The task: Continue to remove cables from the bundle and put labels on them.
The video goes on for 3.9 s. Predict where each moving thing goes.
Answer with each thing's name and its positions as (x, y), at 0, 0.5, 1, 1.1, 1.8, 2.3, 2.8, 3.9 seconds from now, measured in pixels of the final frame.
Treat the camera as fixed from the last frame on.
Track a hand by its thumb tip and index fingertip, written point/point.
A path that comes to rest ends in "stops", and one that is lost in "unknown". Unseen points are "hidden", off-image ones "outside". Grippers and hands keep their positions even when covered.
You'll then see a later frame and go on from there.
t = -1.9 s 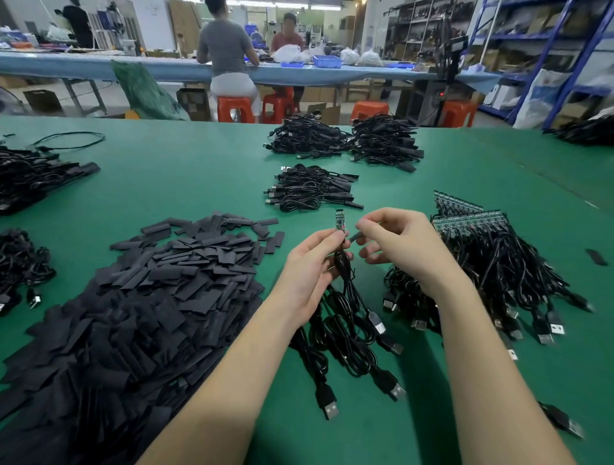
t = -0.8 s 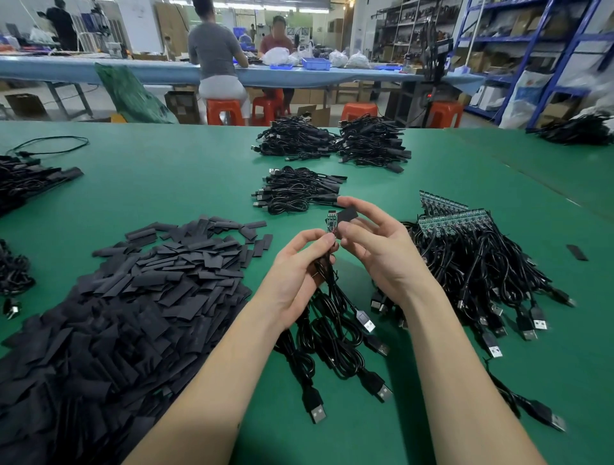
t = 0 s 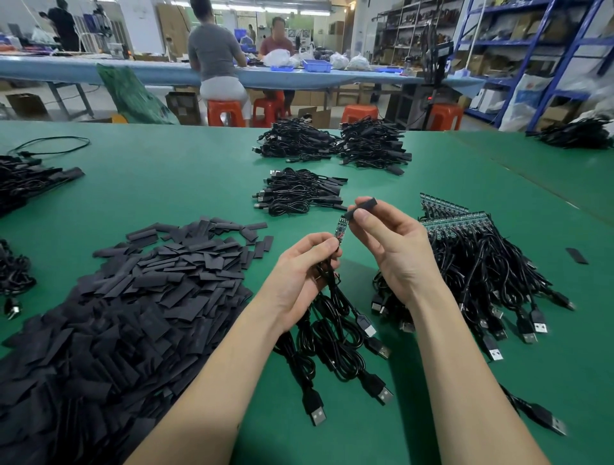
black coiled USB cable: (338, 292) (329, 295) (326, 291) (327, 290) (327, 282) (327, 283) (328, 282) (324, 275)
flat black label sleeve: (362, 208) (365, 227) (359, 230) (353, 232) (367, 220) (359, 223) (346, 214) (345, 217)
left hand: (339, 243)/(339, 240) (337, 254)/(339, 252) (331, 257)/(334, 255) (332, 255)/(336, 256) (343, 245)/(343, 237) (344, 243)/(340, 235) (339, 240)/(332, 233) (338, 231)/(331, 224)
right hand: (359, 216)/(356, 203) (366, 236)/(357, 222) (358, 242)/(349, 228) (354, 244)/(345, 230) (360, 224)/(356, 221) (352, 228)/(344, 224) (344, 216)/(346, 198) (347, 211)/(351, 200)

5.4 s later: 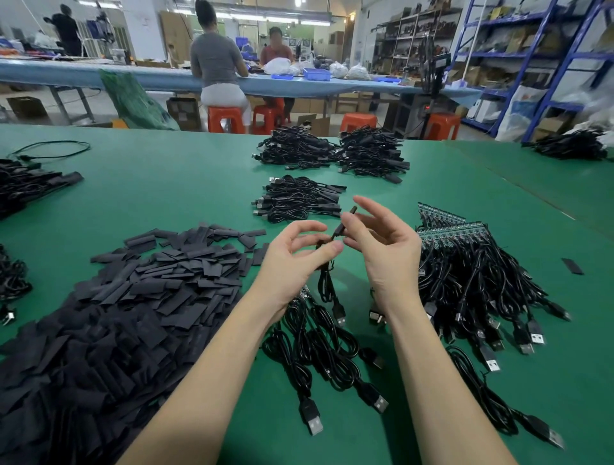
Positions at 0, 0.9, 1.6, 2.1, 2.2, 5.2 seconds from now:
black coiled USB cable: (326, 283) (314, 208) (306, 209) (306, 209) (306, 209) hidden
flat black label sleeve: (345, 221) (343, 217) (332, 213) (332, 213) (332, 213) hidden
left hand: (340, 246)/(328, 230) (307, 211)/(307, 205) (306, 221)/(303, 211) (302, 233)/(302, 240) (302, 234)/(299, 241) (330, 262)/(331, 254)
right hand: (344, 218)/(353, 200) (383, 217)/(397, 210) (337, 241)/(333, 243) (306, 295)/(314, 287) (316, 287)/(312, 280) (289, 204)/(295, 211)

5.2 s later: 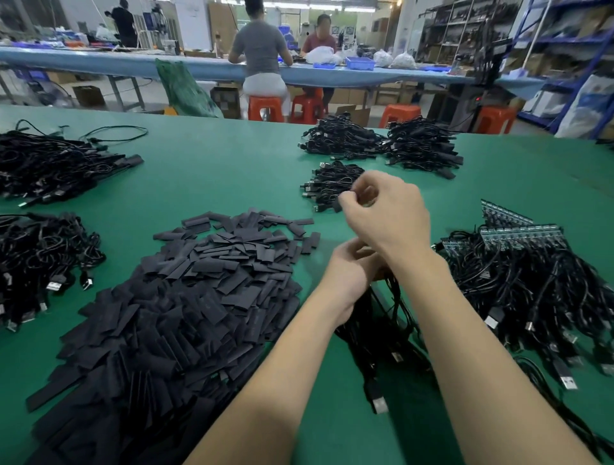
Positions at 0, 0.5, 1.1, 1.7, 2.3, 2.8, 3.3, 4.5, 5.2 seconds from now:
black coiled USB cable: (395, 297) (402, 305) (394, 301) (384, 304) (391, 310) (392, 302) (395, 303) (390, 290) (370, 199)
flat black label sleeve: hidden (408, 244) (424, 218) (417, 228) (415, 236) (429, 232) (418, 237) (412, 223) (393, 203)
left hand: (384, 255)/(386, 247) (392, 245)/(390, 242) (394, 243)/(400, 247) (388, 255)/(389, 256) (395, 260)/(381, 243) (398, 254)/(392, 250) (400, 256)/(393, 253) (400, 243)/(394, 234) (366, 206)/(365, 198)
right hand: (348, 193)/(353, 200) (400, 234)/(405, 248) (420, 222)/(420, 207) (412, 230)/(413, 216) (411, 239)/(403, 223) (419, 231)/(411, 228) (408, 241)/(397, 236) (399, 225)/(406, 210) (400, 230)/(409, 227)

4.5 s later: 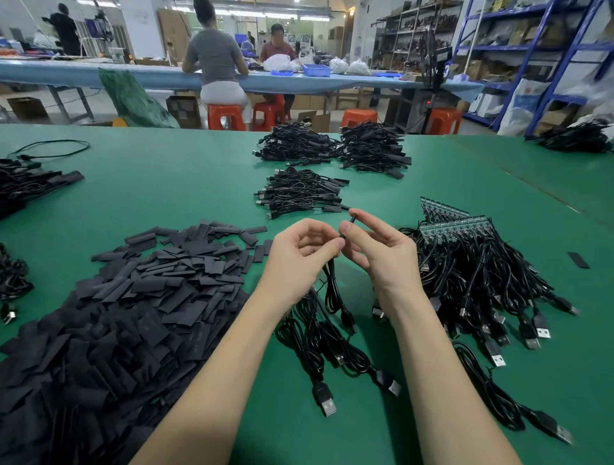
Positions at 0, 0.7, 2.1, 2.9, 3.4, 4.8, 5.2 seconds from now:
black coiled USB cable: (332, 292) (314, 204) (302, 206) (302, 206) (302, 206) hidden hidden
black coiled USB cable: hidden hidden hidden hidden hidden (357, 327) (344, 272)
bundle of USB cables on a circuit board strip: (310, 334) (310, 334) (315, 321) (317, 298) (319, 303) (308, 337) (308, 337)
flat black label sleeve: (349, 225) (336, 206) (331, 203) (331, 203) (331, 203) hidden hidden
left hand: (343, 245)/(337, 237) (313, 211)/(312, 203) (308, 236)/(305, 238) (325, 246)/(322, 236) (331, 249)/(335, 241) (340, 252)/(338, 248) (340, 252)/(338, 248)
right hand: (341, 228)/(348, 213) (345, 232)/(355, 228) (318, 276)/(317, 270) (324, 238)/(324, 240) (327, 237)/(325, 242) (326, 203)/(332, 207) (234, 261)/(206, 265)

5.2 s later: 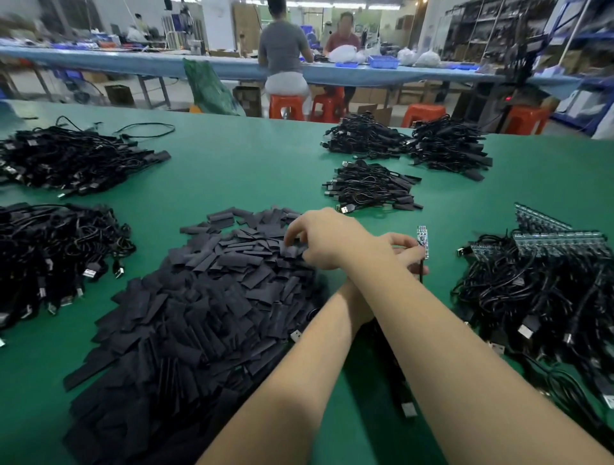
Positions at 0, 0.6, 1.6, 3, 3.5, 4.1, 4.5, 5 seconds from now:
black coiled USB cable: (421, 273) (429, 332) (420, 326) (418, 325) (415, 321) (416, 320) (413, 314) (412, 316)
flat black label sleeve: (292, 249) (404, 221) (476, 219) (462, 232) (474, 225) (452, 230) (444, 229) (443, 231)
left hand: (419, 252)/(417, 246) (413, 244)/(411, 242) (426, 249)/(426, 251) (430, 252)/(424, 245) (433, 255)/(431, 249) (431, 251)/(420, 244) (428, 250)/(422, 243) (427, 252)/(419, 242)
right hand: (310, 247)/(282, 248) (401, 220)/(406, 226) (462, 222)/(455, 217) (453, 237)/(442, 227) (463, 226)/(453, 227) (440, 232)/(431, 233) (435, 228)/(440, 211) (432, 232)/(435, 218)

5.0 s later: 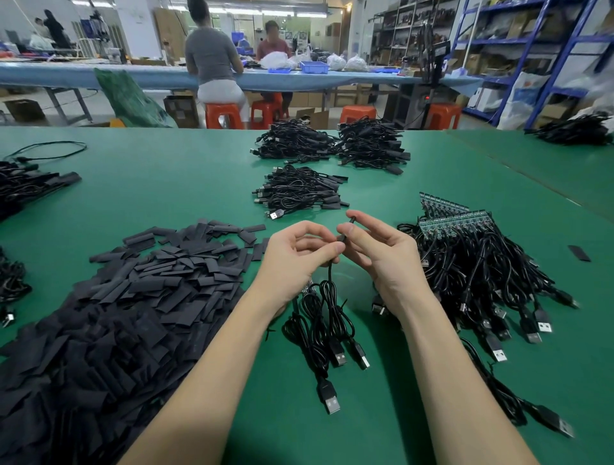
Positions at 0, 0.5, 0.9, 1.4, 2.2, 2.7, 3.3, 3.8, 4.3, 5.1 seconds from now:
black coiled USB cable: (335, 312) (331, 260) (317, 181) (309, 180) hidden hidden hidden hidden hidden hidden
bundle of USB cables on a circuit board strip: (307, 328) (307, 328) (307, 328) (307, 328) (316, 287) (312, 286) (317, 288) (316, 291) (312, 304) (330, 323)
flat black label sleeve: (347, 228) (390, 204) (354, 186) (343, 178) stops
left hand: (341, 249)/(333, 241) (349, 245)/(325, 235) (314, 182)/(308, 178) (309, 188)/(307, 185) (311, 236)/(308, 240) (320, 224)/(317, 230) (326, 227)/(329, 227) (331, 236)/(337, 235) (319, 243)/(312, 238) unknown
right hand: (343, 230)/(345, 216) (393, 196)/(406, 194) (308, 246)/(322, 244) (315, 252)/(316, 258) (332, 251)/(341, 240) (323, 268)/(326, 256) (321, 230)/(323, 232) (328, 233)/(326, 236) (342, 220)/(346, 228) (248, 230)/(243, 233)

